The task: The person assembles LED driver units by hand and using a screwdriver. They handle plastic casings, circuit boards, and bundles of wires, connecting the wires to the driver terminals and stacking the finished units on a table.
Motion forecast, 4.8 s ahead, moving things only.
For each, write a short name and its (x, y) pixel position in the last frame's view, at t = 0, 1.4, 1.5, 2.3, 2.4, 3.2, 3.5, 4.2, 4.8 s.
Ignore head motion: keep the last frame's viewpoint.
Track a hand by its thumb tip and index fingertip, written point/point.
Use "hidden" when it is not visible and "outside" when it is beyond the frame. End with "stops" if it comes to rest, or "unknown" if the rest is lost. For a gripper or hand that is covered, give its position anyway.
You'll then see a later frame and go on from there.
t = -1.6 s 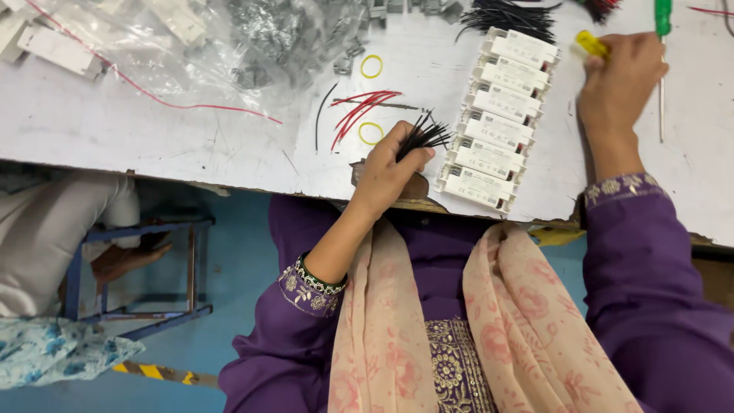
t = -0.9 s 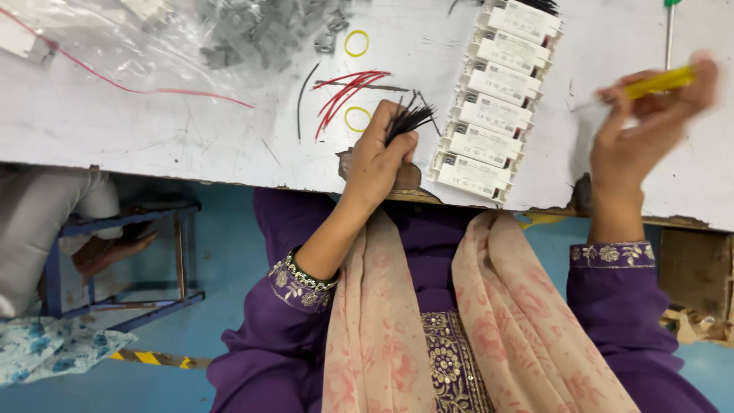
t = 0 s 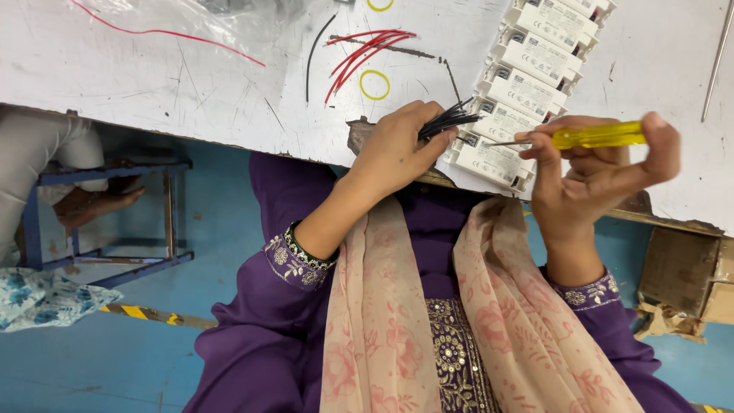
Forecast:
yellow-handled screwdriver: (573, 138) (558, 158) (557, 159) (538, 186) (537, 184) (594, 110) (564, 104) (534, 121) (570, 89)
bunch of short black wires: (444, 122) (458, 141) (458, 141) (464, 144) (463, 144) (445, 90) (455, 96) (458, 96) (451, 79)
left hand: (452, 133)/(439, 128) (459, 151)/(452, 137) (459, 153)/(453, 137) (460, 156)/(449, 140) (460, 156)/(451, 139) (448, 96)/(439, 94) (457, 106)/(447, 99) (457, 108)/(448, 99) (457, 88)/(441, 92)
right hand: (540, 127)/(633, 126) (533, 134)/(599, 147) (537, 133)/(600, 148) (508, 158)/(524, 162) (507, 158)/(524, 161) (569, 86)/(652, 87) (542, 80)/(607, 79) (511, 98)/(572, 105) (553, 70)/(625, 58)

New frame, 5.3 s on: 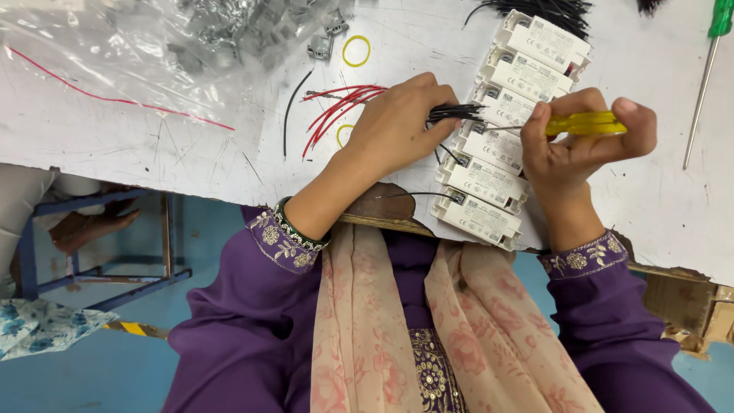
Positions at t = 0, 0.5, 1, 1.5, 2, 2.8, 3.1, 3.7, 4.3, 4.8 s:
yellow-handled screwdriver: (562, 124) (550, 134) (537, 145) (562, 131) (579, 79) (547, 91) (534, 96) (611, 41) (556, 65) (543, 68)
bunch of short black wires: (452, 112) (454, 115) (459, 120) (459, 115) (470, 75) (468, 85) (467, 89) (461, 47) (467, 60) (472, 63)
left hand: (454, 122)/(450, 112) (452, 126)/(446, 117) (457, 131)/(449, 119) (466, 127)/(451, 120) (470, 84)/(465, 75) (462, 97)/(457, 84) (460, 100)/(455, 89) (465, 61)/(457, 60) (468, 73)/(460, 64) (468, 77)/(460, 68)
right hand: (543, 100)/(610, 105) (529, 108)/(584, 123) (515, 118)/(573, 139) (542, 106)/(615, 112) (553, 59)/(639, 48) (522, 77)/(582, 71) (511, 83)/(567, 80) (579, 35)/(682, 5) (531, 52)/(595, 33) (519, 54)/(577, 47)

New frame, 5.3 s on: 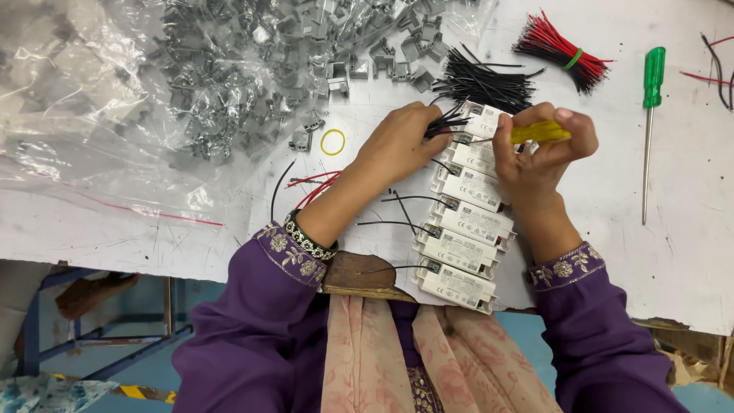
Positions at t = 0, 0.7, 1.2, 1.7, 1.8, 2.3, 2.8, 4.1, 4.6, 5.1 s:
yellow-handled screwdriver: (524, 134) (577, 84) (555, 84) (544, 92) (542, 95) (534, 93) (728, 94) (623, 204) (627, 198) (625, 197)
bunch of short black wires: (443, 123) (476, 77) (469, 83) (469, 84) (469, 82) (471, 82) (444, 47) hidden hidden hidden
bunch of short red wires: (319, 185) (319, 185) (319, 185) (319, 185) (319, 185) (319, 185) (319, 185) (336, 169) (331, 159) (291, 141)
left hand: (447, 139)/(434, 131) (467, 85)/(462, 77) (468, 94)/(462, 84) (467, 94)/(463, 86) (464, 95)/(463, 85) (465, 97)/(463, 88) (450, 60)/(435, 49) (331, 173)/(323, 159) (328, 158)/(321, 151) (299, 147)/(292, 142)
right hand: (505, 114)/(555, 114) (552, 71)/(630, 52) (530, 68)/(598, 53) (522, 77)/(579, 69) (521, 78)/(574, 75) (513, 77)/(563, 72) (705, 81)/outside (605, 198)/(689, 184) (605, 192)/(688, 178) (604, 194)/(686, 178)

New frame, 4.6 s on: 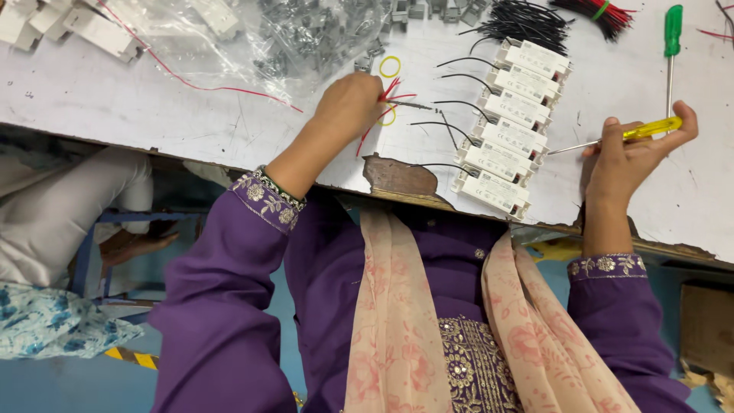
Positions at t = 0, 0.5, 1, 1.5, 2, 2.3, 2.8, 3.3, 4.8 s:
yellow-handled screwdriver: (625, 135) (623, 136) (623, 134) (622, 133) (621, 138) (619, 141) (620, 139) (574, 183) (522, 195)
bunch of short red wires: (384, 99) (367, 59) (386, 111) (397, 112) (371, 102) (380, 87) (403, 114) (454, 159) (462, 174)
left hand: (378, 105)/(372, 100) (366, 75)/(359, 73) (372, 120)/(368, 113) (381, 119)/(377, 109) (371, 99)/(376, 94) (383, 88)/(388, 84) (397, 119)/(399, 108) (457, 168)/(455, 159) (462, 181)/(452, 172)
right hand: (606, 133)/(670, 110) (605, 136)/(668, 112) (605, 134)/(668, 111) (606, 132)/(671, 108) (603, 139)/(664, 115) (601, 140)/(662, 116) (603, 141)/(665, 117) (556, 164)/(635, 163) (492, 185)/(541, 191)

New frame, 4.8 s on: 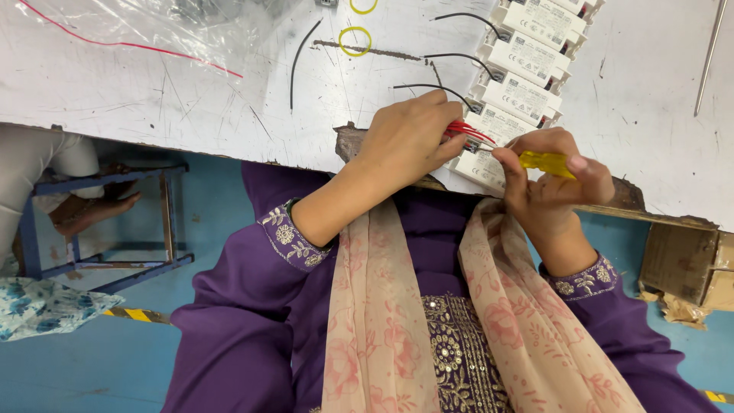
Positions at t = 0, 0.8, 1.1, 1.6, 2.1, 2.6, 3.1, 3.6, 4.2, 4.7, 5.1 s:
yellow-handled screwdriver: (537, 161) (589, 115) (578, 106) (555, 109) (533, 110) (595, 86) (596, 74) (615, 65) (589, 66) (565, 76) (565, 80)
bunch of short red wires: (463, 130) (451, 88) (479, 70) (452, 85) (459, 91) (391, 50) (467, 17) (479, 45) (482, 70) (486, 75) (487, 77)
left hand: (462, 139)/(451, 127) (449, 91)/(441, 89) (485, 79)/(472, 70) (459, 92)/(447, 87) (461, 100)/(450, 93) (407, 57)/(406, 64) (467, 31)/(480, 12) (478, 51)/(480, 46) (475, 74)/(480, 66) (481, 75)/(481, 64) (481, 78)/(480, 65)
right hand: (499, 145)/(563, 158) (548, 103)/(667, 98) (541, 94)/(646, 85) (517, 100)/(601, 90) (499, 105)/(563, 99) (563, 84)/(662, 52) (596, 66)/(673, 50) (578, 64)/(691, 38) (554, 69)/(649, 24) (536, 79)/(599, 51) (538, 83)/(598, 56)

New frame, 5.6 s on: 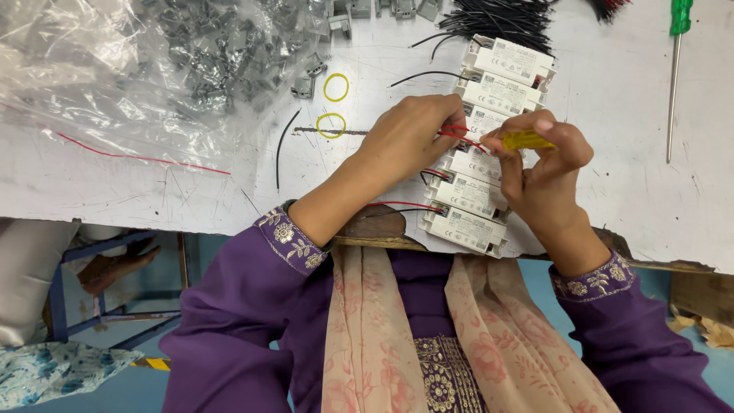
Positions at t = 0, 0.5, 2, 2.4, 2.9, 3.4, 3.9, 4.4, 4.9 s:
yellow-handled screwdriver: (516, 140) (524, 134) (539, 90) (524, 99) (514, 106) (592, 26) (538, 59) (532, 71) (520, 83)
bunch of short red wires: (455, 133) (451, 135) (443, 98) (443, 103) (454, 113) (370, 58) (468, 76) (464, 87) (467, 98)
left hand: (455, 138)/(452, 126) (454, 143)/(448, 133) (450, 96)/(437, 96) (452, 102)/(438, 102) (452, 108)/(442, 104) (393, 65)/(389, 58) (456, 72)/(449, 64) (452, 85)/(445, 75) (464, 97)/(454, 89)
right hand: (503, 138)/(537, 129) (505, 133)/(552, 117) (519, 89)/(580, 62) (503, 100)/(551, 73) (499, 103)/(541, 87) (566, 27)/outside (519, 62)/(571, 31) (509, 72)/(558, 46) (496, 86)/(542, 56)

